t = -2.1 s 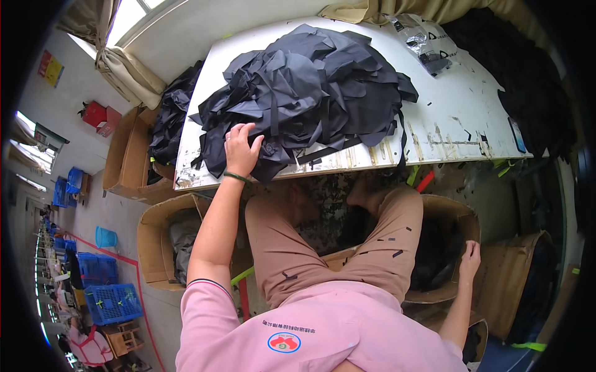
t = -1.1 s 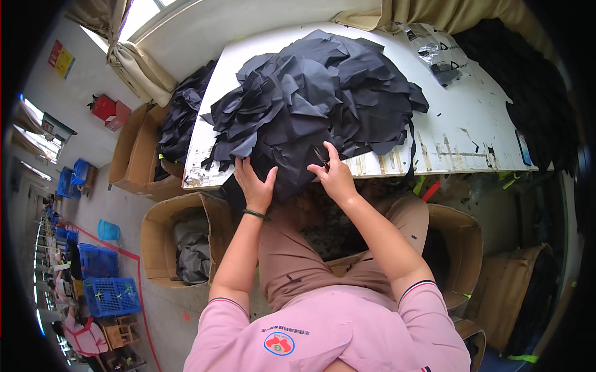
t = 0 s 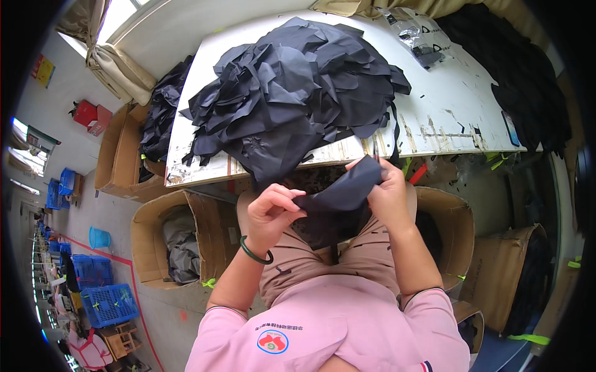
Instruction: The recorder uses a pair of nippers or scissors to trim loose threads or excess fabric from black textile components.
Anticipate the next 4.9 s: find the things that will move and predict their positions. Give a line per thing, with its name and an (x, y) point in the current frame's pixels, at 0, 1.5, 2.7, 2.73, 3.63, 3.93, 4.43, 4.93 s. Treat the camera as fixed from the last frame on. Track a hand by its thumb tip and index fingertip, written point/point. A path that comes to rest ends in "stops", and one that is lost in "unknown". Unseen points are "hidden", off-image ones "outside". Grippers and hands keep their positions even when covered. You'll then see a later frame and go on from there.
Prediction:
metal thread snips: (376, 154) (398, 185) (369, 208) (368, 208) (367, 203) (372, 190) (354, 195) (361, 191)
black fabric piece: (339, 197) (347, 176) (346, 223) (345, 223) (342, 229) (340, 231) stops
left hand: (306, 216)/(299, 216) (321, 193)/(321, 188) (330, 213)/(336, 200) (330, 212)/(335, 201) (336, 224)/(341, 213) (336, 225)/(338, 220) stops
right hand: (352, 177)/(352, 170) (379, 189)/(382, 177) (352, 212)/(357, 193) (352, 212)/(358, 196) (348, 211)/(359, 207) (348, 210)/(350, 196) (340, 209)/(337, 198) (340, 208)/(343, 199)

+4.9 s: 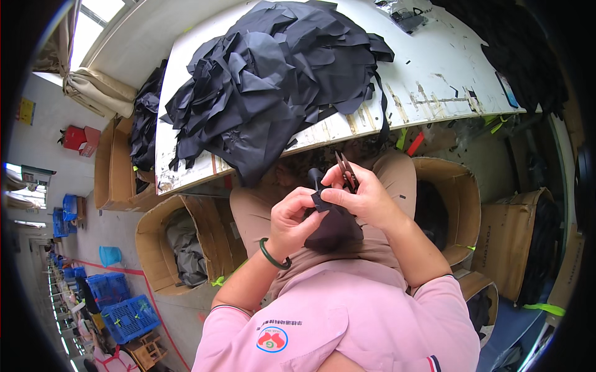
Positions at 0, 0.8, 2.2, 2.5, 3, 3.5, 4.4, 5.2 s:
metal thread snips: (346, 173) (325, 208) (336, 217) (334, 219) (337, 221) (341, 231) (332, 244) (335, 218)
black fabric piece: (330, 221) (315, 189) (324, 231) (326, 234) (327, 237) (324, 251) (317, 261) (322, 221)
left hand: (324, 214)/(325, 209) (309, 208)/(306, 203) (306, 224)/(308, 218) (312, 228)/(317, 223) (311, 234)/(316, 228) (305, 240)/(314, 237) (309, 253)/(318, 253) (317, 218)/(323, 210)
right hand: (325, 195)/(329, 184) (315, 222)/(332, 219) (332, 232)/(345, 222) (330, 234)/(346, 223) (335, 235)/(354, 227) (341, 249)/(354, 235) (338, 258)/(350, 241) (334, 235)/(350, 221)

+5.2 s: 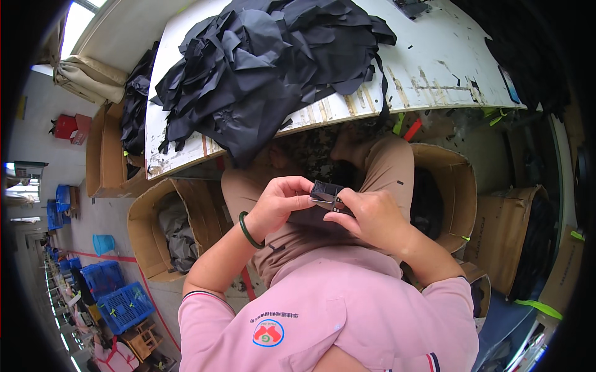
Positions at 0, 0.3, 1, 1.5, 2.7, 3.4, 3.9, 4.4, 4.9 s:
metal thread snips: (332, 202) (334, 202) (348, 189) (473, 184) (332, 128) (350, 191) (319, 147) (394, 155) (364, 134)
black fabric piece: (319, 205) (319, 203) (328, 209) (382, 195) hidden hidden hidden hidden hidden
black fabric piece: (245, 126) (245, 126) (245, 126) (245, 126) (324, 174) (319, 219) (289, 149) (321, 187) (325, 179)
left hand: (313, 202)/(319, 193) (313, 201)/(319, 193) (317, 206)/(322, 198) (239, 110)/(224, 95) (332, 226)/(330, 227) (258, 160)/(266, 151) (287, 152)/(260, 129) (279, 192)/(290, 158) (302, 180)/(306, 162)
right hand: (331, 220)/(348, 206) (331, 220)/(347, 207) (336, 208)/(352, 197) (461, 184)/(466, 187) (331, 137)/(310, 135) (336, 221)/(335, 212) (297, 167)/(307, 130) (361, 187)/(353, 153) (371, 137)/(357, 127)

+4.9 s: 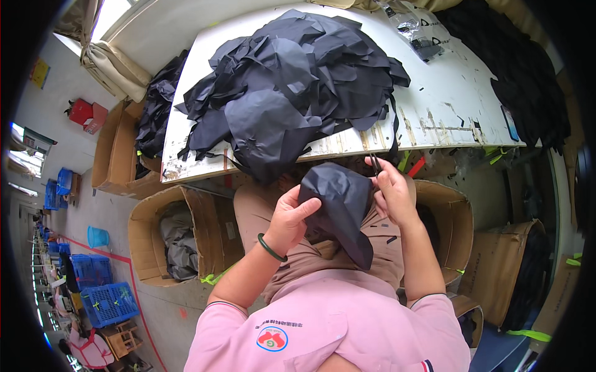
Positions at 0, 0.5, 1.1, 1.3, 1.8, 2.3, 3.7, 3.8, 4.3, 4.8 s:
metal thread snips: (375, 167) (388, 184) (370, 215) (348, 204) (351, 197) (340, 193) (327, 216) (327, 216) (331, 215) (341, 223)
black fabric piece: (338, 205) (334, 204) (329, 192) (329, 196) (326, 220) (332, 217) (323, 198) (323, 198) (323, 199) (325, 219)
left hand: (319, 203)/(323, 187) (308, 204)/(310, 191) (311, 210)/(314, 197) (315, 212)/(317, 200) (315, 208)/(318, 201) (327, 226)/(330, 214) (319, 217)/(318, 211) (319, 217)/(318, 211) (319, 221)/(318, 215) (317, 231)/(321, 225)
right hand: (382, 170)/(369, 161) (368, 205)/(370, 179) (345, 214)/(355, 189) (331, 212)/(338, 194) (335, 209)/(343, 202) (335, 206)/(344, 198) (318, 229)/(333, 224) (319, 229)/(332, 225) (322, 227)/(329, 223) (334, 238)/(351, 233)

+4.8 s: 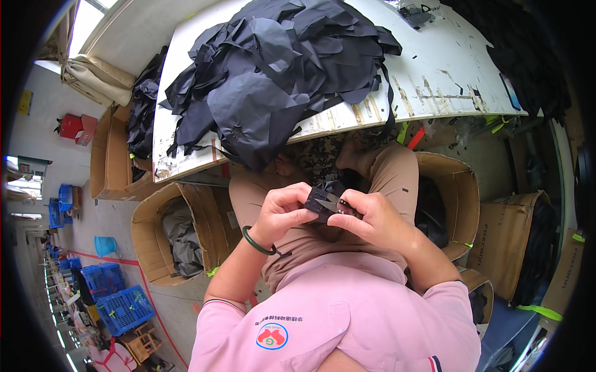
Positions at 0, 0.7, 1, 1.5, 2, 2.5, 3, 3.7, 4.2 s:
metal thread snips: (338, 206) (343, 214) (347, 224) (338, 232) (347, 211) (342, 208) (338, 208) (442, 193) (484, 228)
black fabric piece: (321, 202) (329, 227) (324, 243) (321, 253) (332, 224) (328, 201) (326, 201) (367, 205) (435, 224)
black fabric piece: (251, 111) (251, 111) (251, 111) (251, 111) (251, 111) (251, 111) (251, 111) (251, 111) (264, 112)
left hand: (313, 216)/(316, 210) (314, 228)/(319, 223) (308, 236)/(313, 235) (309, 247)/(310, 245) (320, 224)/(325, 220) (324, 212)/(329, 205) (324, 214)/(328, 207) (276, 149)/(264, 138) (246, 135)/(236, 137)
right hand: (332, 223)/(350, 215) (340, 229)/(355, 225) (345, 242)/(360, 229) (339, 249)/(352, 232) (343, 231)/(359, 221) (338, 227)/(354, 215) (334, 225)/(352, 215) (432, 196)/(438, 197) (477, 227)/(477, 229)

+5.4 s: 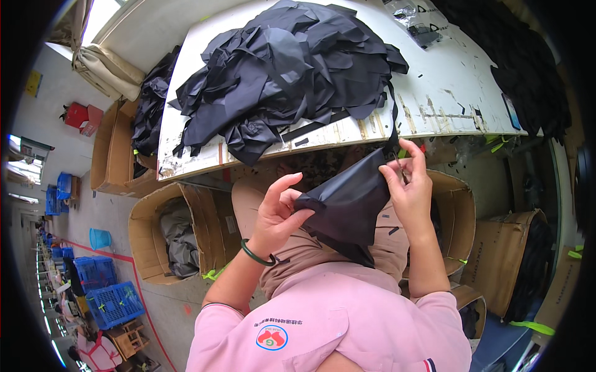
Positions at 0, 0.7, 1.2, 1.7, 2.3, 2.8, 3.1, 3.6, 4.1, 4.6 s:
metal thread snips: (401, 169) (351, 199) (349, 196) (357, 184) (338, 205) (328, 208) (331, 207) (336, 205) (340, 217) (338, 223)
black fabric piece: (346, 205) (341, 230) (338, 227) (342, 227) (325, 183) (327, 181) (326, 181) (330, 192) (325, 219) (326, 226)
left hand: (312, 215)/(299, 174) (315, 211)/(315, 199) (320, 212)/(322, 203) (325, 222)/(327, 217) (309, 198)/(307, 194) (317, 208)/(313, 203) (317, 209)/(313, 204) (315, 215)/(316, 208) (316, 229)/(320, 222) (319, 236)/(320, 231)
right hand: (382, 173)/(396, 148) (335, 206)/(340, 200) (333, 212)/(339, 205) (335, 205)/(338, 194) (332, 216)/(341, 218) (318, 222)/(334, 218) (321, 220)/(331, 216) (330, 222)/(340, 223) (334, 235)/(353, 225) (335, 238)/(354, 230)

